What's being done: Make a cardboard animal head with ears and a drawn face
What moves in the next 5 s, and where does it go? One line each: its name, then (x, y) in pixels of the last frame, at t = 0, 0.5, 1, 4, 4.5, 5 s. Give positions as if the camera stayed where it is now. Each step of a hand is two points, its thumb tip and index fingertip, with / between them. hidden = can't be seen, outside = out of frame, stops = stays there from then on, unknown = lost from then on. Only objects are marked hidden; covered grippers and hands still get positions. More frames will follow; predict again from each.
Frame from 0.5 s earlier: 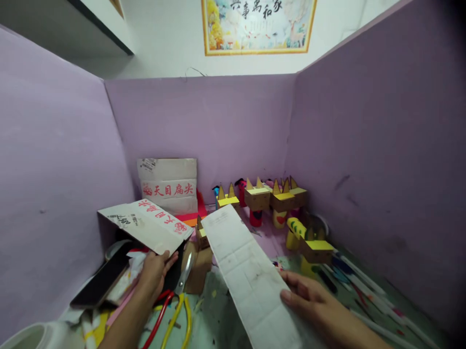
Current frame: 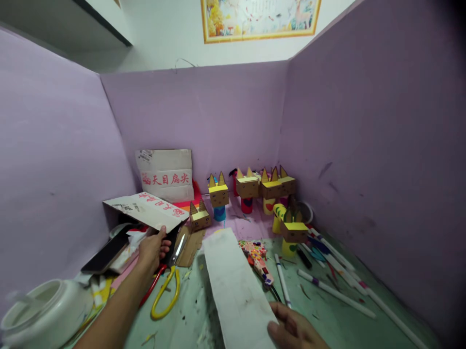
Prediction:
long white cardboard strip with brown back: (226, 282) (224, 316) (196, 330) hidden hidden (192, 299)
colorful patterned glue gun: (256, 260) (256, 260) (256, 260) (260, 255) (294, 248) (296, 246)
left hand: (166, 228)/(166, 229) (223, 313)/(222, 304) (190, 324)/(185, 306) unknown

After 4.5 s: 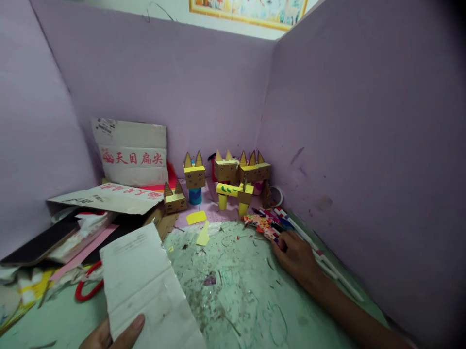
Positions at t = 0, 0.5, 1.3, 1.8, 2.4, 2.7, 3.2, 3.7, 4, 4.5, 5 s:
long white cardboard strip with brown back: hidden (155, 281) (155, 267) (165, 279) (168, 288) (182, 289) (225, 279) (217, 274) (223, 279) (220, 278) (216, 284)
pale yellow paper scrap: (203, 236) (203, 236) (243, 228) (248, 260) (258, 322) hidden hidden hidden hidden hidden hidden
right hand: (273, 240)/(278, 250) (229, 235)/(230, 225) (251, 218)/(251, 222) (300, 305)/(287, 292) (266, 296)/(245, 296) (275, 298)/(264, 296) (229, 260)/(231, 260) (226, 258)/(224, 258) (223, 268)/(218, 262) (231, 251)/(226, 255) (252, 331)/(219, 308)

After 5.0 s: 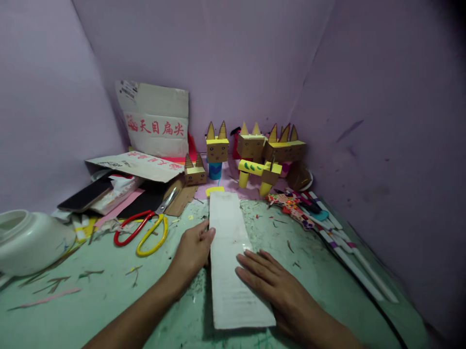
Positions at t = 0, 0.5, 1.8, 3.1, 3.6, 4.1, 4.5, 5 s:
long white cardboard strip with brown back: (233, 254) (233, 251) (232, 232) (219, 203) (224, 207) (227, 224) (229, 237) (228, 239)
left hand: (217, 231)/(218, 225) (220, 314)/(231, 298) (224, 245)/(224, 250) (203, 206)/(203, 207) (213, 211)/(213, 215) (219, 241)/(218, 253) (224, 258)/(227, 274) (203, 267)/(225, 249)
right hand: (265, 299)/(235, 274) (260, 309)/(236, 278) (257, 245)/(245, 238) outside/(164, 317) (198, 273)/(205, 247) (272, 280)/(251, 279) (262, 277)/(239, 271) (261, 270)/(240, 261)

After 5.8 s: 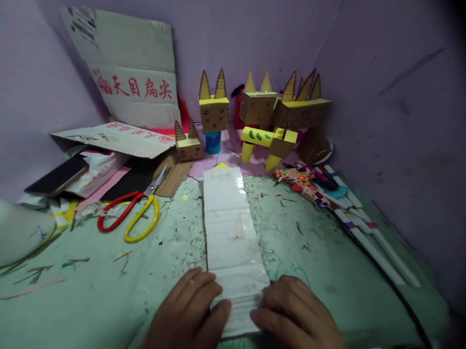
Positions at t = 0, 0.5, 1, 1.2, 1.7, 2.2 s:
left hand: (217, 316)/(228, 309) (227, 331)/(237, 328) (228, 307)/(229, 332) (227, 313)/(233, 323) (227, 346)/(239, 326) (229, 312)/(236, 315)

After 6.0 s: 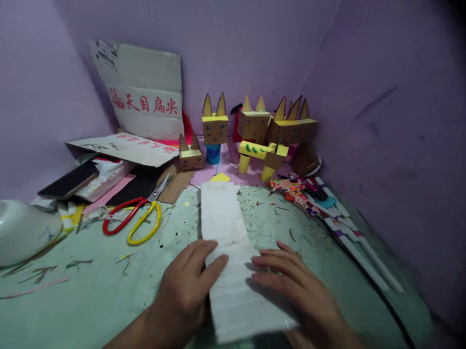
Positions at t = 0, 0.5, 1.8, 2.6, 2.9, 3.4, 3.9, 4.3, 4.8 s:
long white cardboard strip with brown back: (232, 257) (226, 246) (221, 230) (231, 230) (244, 217) (250, 212) (242, 217) (239, 222) (238, 229)
left hand: (209, 277)/(227, 263) (213, 310)/(225, 274) (213, 220)/(215, 211) (216, 229)/(218, 232) (214, 231)/(219, 215) (212, 244)/(233, 214) (206, 252)/(228, 239) (231, 252)/(228, 259) (235, 256)/(225, 264)
right hand: (269, 298)/(255, 285) (254, 303)/(243, 282) (248, 262)/(230, 251) (255, 247)/(253, 254) (263, 239)/(262, 245) (262, 246)/(279, 233) (256, 243)/(277, 233) (259, 248)/(276, 238) (264, 250)/(261, 247)

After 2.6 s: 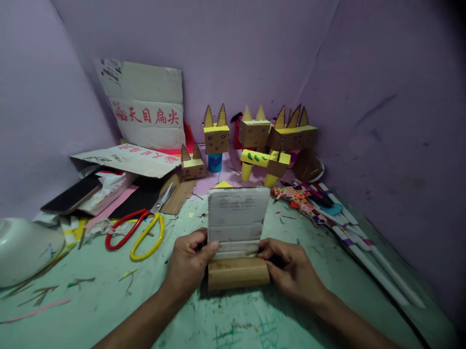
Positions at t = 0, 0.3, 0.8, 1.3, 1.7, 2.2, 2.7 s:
long white cardboard strip with brown back: (237, 242) (250, 229) (256, 224) (248, 229) (245, 234) (245, 242) (245, 241)
left hand: (222, 243)/(224, 246) (221, 246)/(224, 227) (221, 263)/(240, 228) (213, 269)/(235, 253) (239, 268)/(236, 275) (243, 272)/(233, 281) (238, 267)/(240, 273)
right hand: (263, 260)/(261, 268) (271, 252)/(270, 258) (270, 259)/(287, 244) (263, 257)/(285, 244) (267, 262)/(284, 250) (273, 264)/(269, 261) (272, 261)/(265, 261)

